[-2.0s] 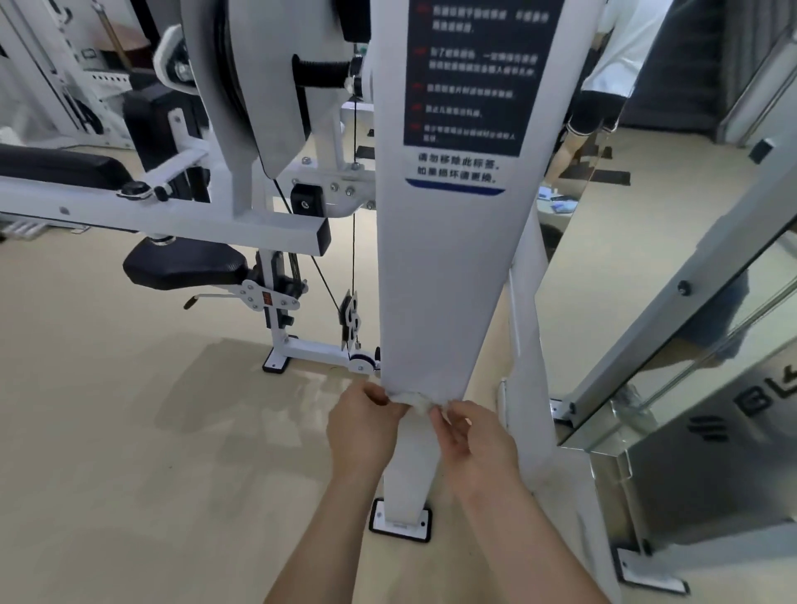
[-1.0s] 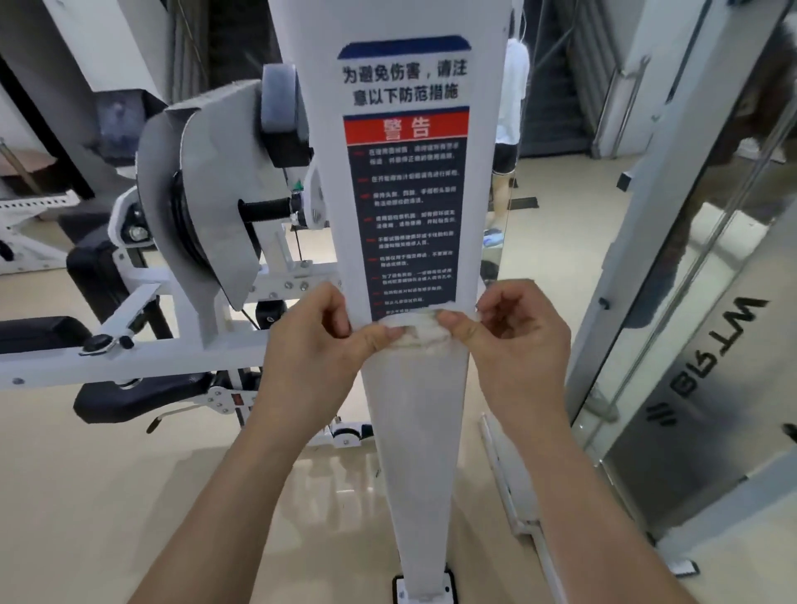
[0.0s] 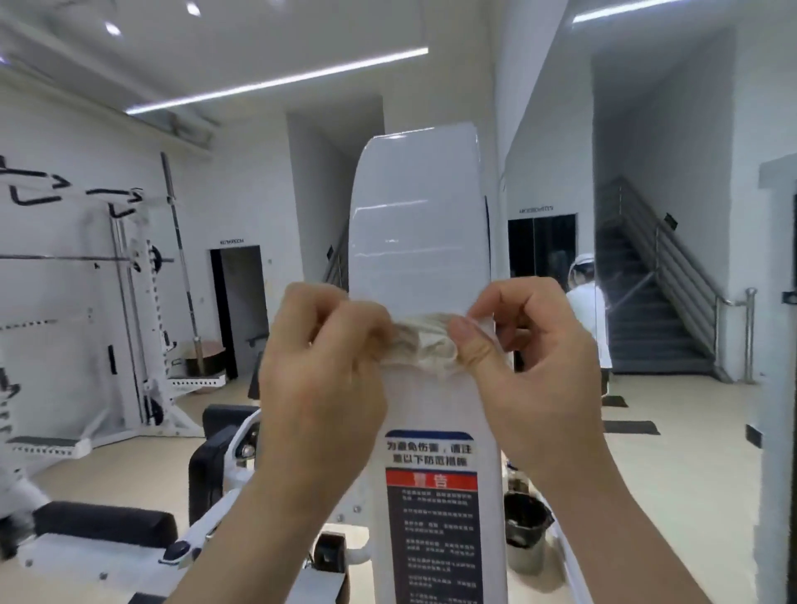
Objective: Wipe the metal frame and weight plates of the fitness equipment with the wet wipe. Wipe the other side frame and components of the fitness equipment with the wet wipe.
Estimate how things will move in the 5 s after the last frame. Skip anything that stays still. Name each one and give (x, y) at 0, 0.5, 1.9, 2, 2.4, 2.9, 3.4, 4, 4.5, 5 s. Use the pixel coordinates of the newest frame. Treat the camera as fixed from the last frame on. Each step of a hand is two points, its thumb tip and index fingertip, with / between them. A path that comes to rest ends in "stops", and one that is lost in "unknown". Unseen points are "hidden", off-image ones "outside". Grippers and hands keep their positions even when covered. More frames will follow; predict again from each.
white wet wipe: (423, 342) (431, 193) (438, 423) (438, 441) outside outside outside outside outside outside
left hand: (384, 320)/(385, 331) (392, 205)/(449, 154) (391, 360)/(435, 343) (405, 433)/(437, 419) outside/(409, 595) outside outside outside outside outside
right hand: (445, 323)/(468, 317) (445, 151)/(425, 149) (370, 431)/(413, 373) (381, 490)/(422, 451) outside outside outside outside outside outside

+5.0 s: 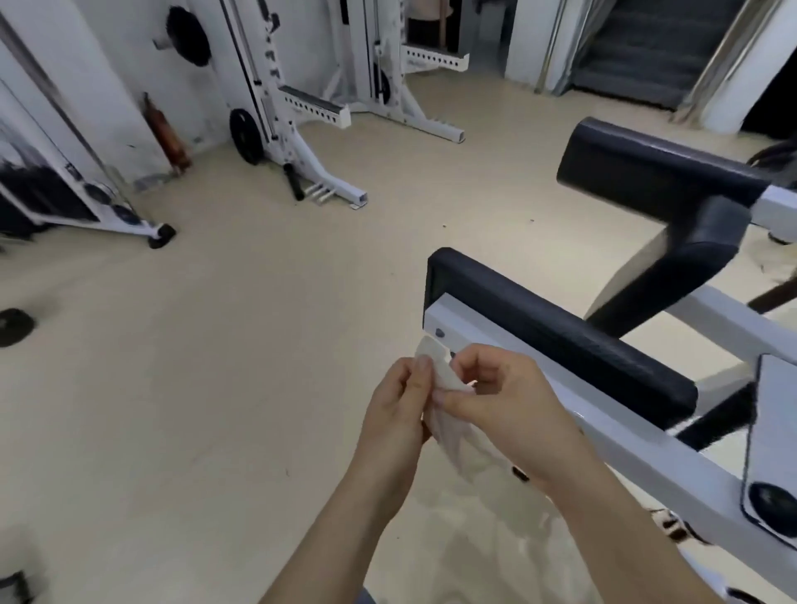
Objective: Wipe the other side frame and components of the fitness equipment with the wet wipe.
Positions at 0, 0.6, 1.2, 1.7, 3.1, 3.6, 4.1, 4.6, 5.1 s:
white wet wipe: (451, 408) (278, 236) (367, 119) (479, 104) outside outside outside outside outside
left hand: (429, 358)/(451, 383) (289, 211)/(299, 246) (368, 115)/(369, 113) (479, 102)/(475, 114) outside outside outside outside outside
right hand: (432, 390)/(448, 392) (311, 201)/(300, 184) (365, 108)/(370, 115) (514, 90)/(501, 99) outside outside outside outside outside

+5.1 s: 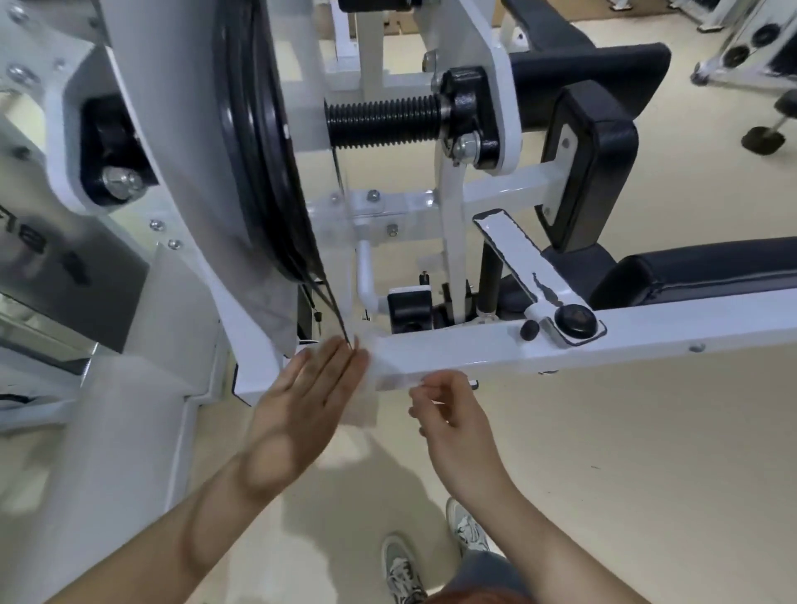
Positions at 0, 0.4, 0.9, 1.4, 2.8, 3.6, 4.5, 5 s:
white wet wipe: (361, 392) (406, 328) (567, 368) (617, 311) outside outside (617, 335) (588, 369)
left hand: (320, 382)/(351, 345) (422, 380)/(437, 341) (511, 384)/(529, 359) (573, 412)/(563, 377) (762, 343)/(770, 314) (762, 340)/(778, 313) (583, 365)/(587, 315) (472, 398)/(495, 339)
right hand: (417, 391)/(419, 387) (425, 404)/(414, 402) (595, 361)/(597, 357) (597, 360)/(590, 321) outside outside (628, 342)/(628, 357) (631, 358)/(610, 376)

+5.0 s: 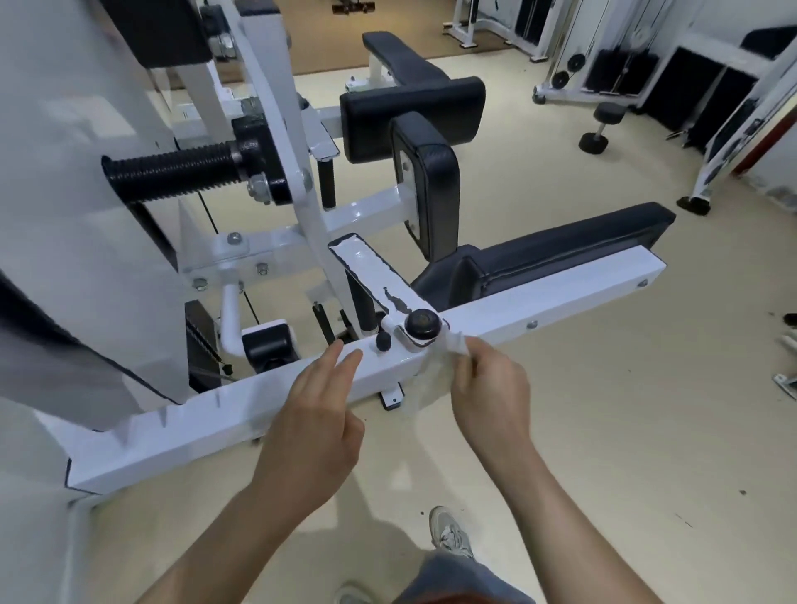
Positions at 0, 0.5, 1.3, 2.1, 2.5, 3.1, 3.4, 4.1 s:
white wet wipe: (440, 365) (439, 299) (403, 304) (362, 258) (368, 299) (402, 298) (451, 337) (389, 367)
left hand: (343, 419)/(355, 357) (344, 402)/(354, 352) (359, 287)/(365, 265) (365, 291)/(361, 265) (357, 295)/(366, 271) (384, 299)/(376, 289) (380, 305)/(362, 290) (364, 421)/(368, 371)
right hand: (470, 347)/(458, 367) (381, 306)/(376, 289) (335, 252)/(348, 254) (372, 269)/(369, 280) (412, 320)/(395, 312) (399, 286)/(399, 291) (477, 344)/(464, 334) (396, 380)/(387, 376)

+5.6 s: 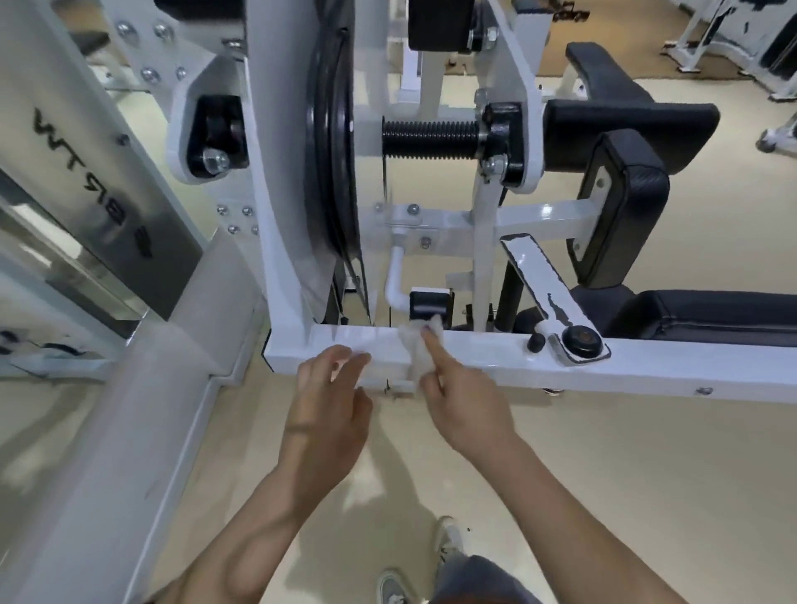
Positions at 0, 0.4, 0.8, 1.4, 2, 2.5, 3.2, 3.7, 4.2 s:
white wet wipe: (413, 349) (312, 348) (299, 346) (272, 360) (321, 313) (291, 211) (266, 203) (256, 170) (143, 139)
left hand: (351, 396)/(360, 361) (316, 363)/(322, 358) (286, 343)/(283, 353) (254, 314)/(240, 322) (259, 334)/(279, 326) (234, 284)/(258, 211) (173, 271)/(208, 222) (203, 150)/(235, 133) (148, 131)/(121, 104)
right hand: (430, 368)/(428, 318) (318, 378)/(312, 317) (316, 357)/(313, 326) (319, 386)/(323, 380) (266, 325)/(320, 311) (260, 198)/(320, 180) (230, 231)/(243, 184) (237, 174)/(273, 132) (171, 139)/(188, 124)

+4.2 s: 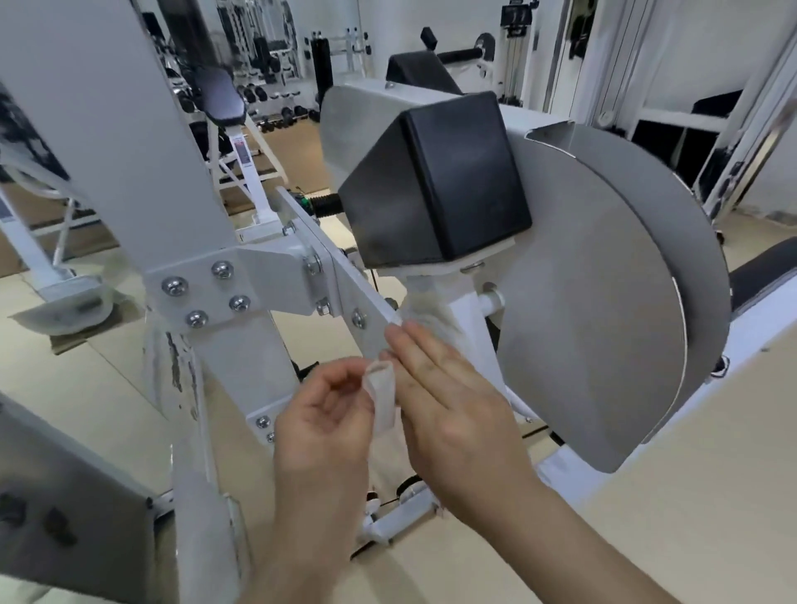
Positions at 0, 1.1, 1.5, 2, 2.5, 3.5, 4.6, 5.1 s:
white wet wipe: (382, 392) (363, 329) (350, 296) (371, 344) (370, 319) (350, 181) (504, 238) (609, 308)
left hand: (397, 380)/(385, 367) (402, 384)/(351, 331) (398, 380)/(338, 314) (418, 417)/(371, 352) (411, 397)/(377, 333) (371, 248)/(353, 198) (478, 193)/(490, 162) (625, 326)/(588, 273)
right hand: (408, 375)/(391, 351) (402, 367)/(393, 329) (373, 358)/(370, 307) (403, 403)/(409, 348) (406, 386)/(384, 336) (364, 264)/(314, 187) (564, 268)/(519, 233) (667, 317)/(630, 267)

